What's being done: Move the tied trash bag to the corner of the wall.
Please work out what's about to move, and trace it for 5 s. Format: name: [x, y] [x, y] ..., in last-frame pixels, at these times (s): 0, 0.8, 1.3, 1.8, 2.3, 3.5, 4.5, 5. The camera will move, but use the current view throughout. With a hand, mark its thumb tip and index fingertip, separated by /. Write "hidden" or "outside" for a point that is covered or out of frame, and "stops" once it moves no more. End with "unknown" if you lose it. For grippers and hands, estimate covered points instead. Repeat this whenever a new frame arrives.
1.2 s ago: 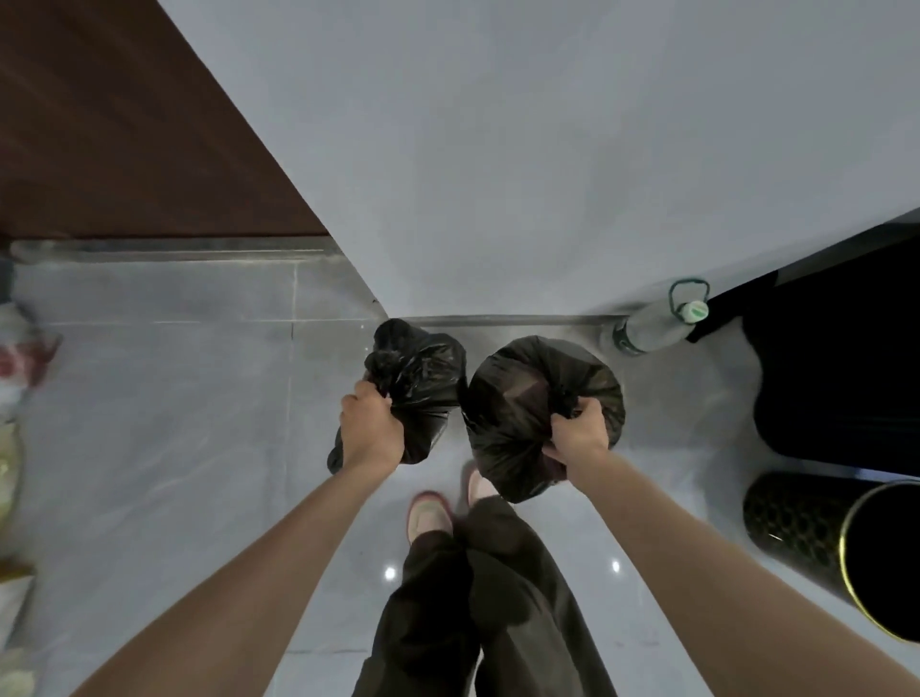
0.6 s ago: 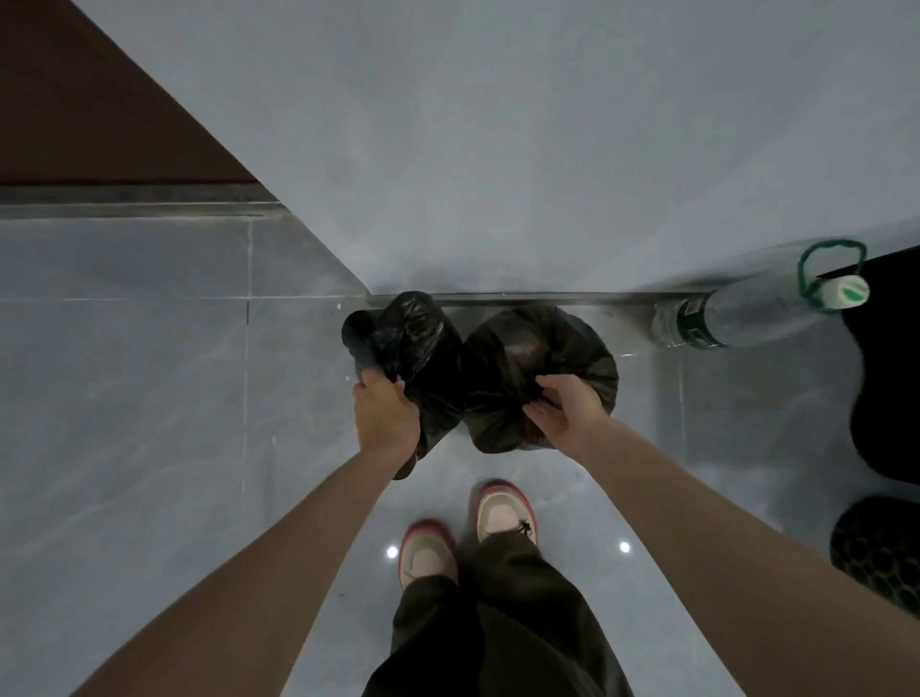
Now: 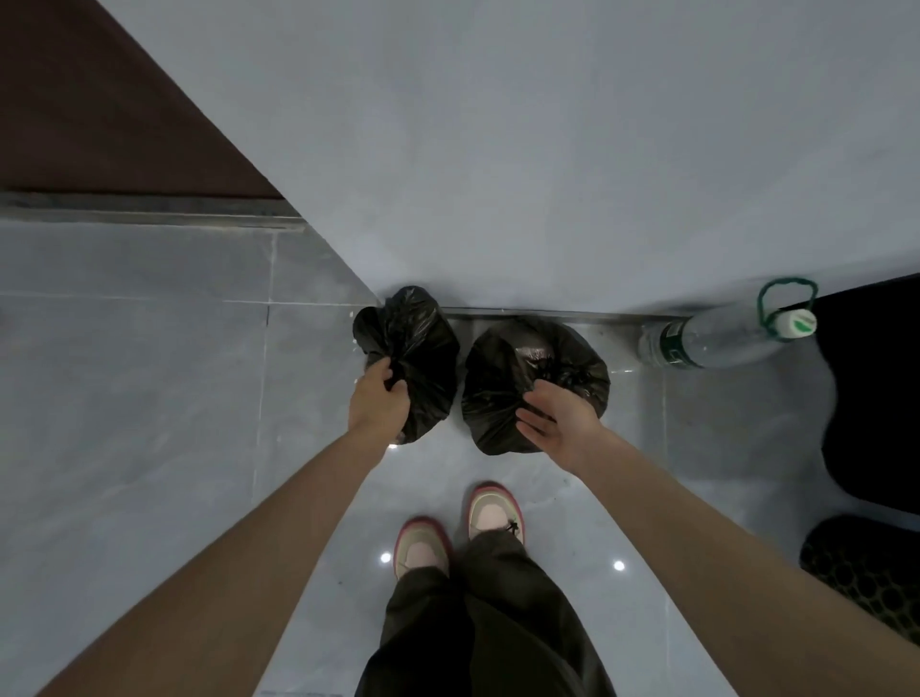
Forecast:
left hand: [400, 380]/[388, 355] [392, 595]/[420, 439] unknown
right hand: [530, 393]/[529, 383] [733, 657]/[675, 563] unknown

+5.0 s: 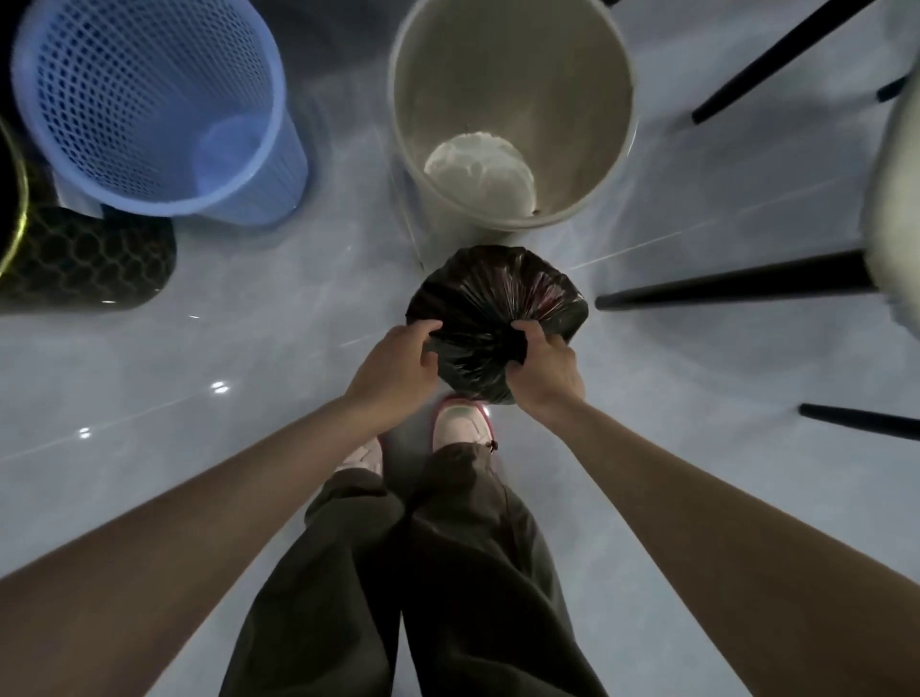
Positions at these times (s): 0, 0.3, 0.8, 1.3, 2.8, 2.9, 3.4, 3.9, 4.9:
round tied black trash bag: [494, 319] [494, 326] [452, 344] [206, 200] hidden hidden hidden outside outside
left hand: [432, 346]/[439, 312] [431, 342]/[438, 311] [411, 361]/[417, 283] unknown
right hand: [515, 361]/[516, 320] [514, 355]/[512, 332] [457, 361]/[457, 332] unknown

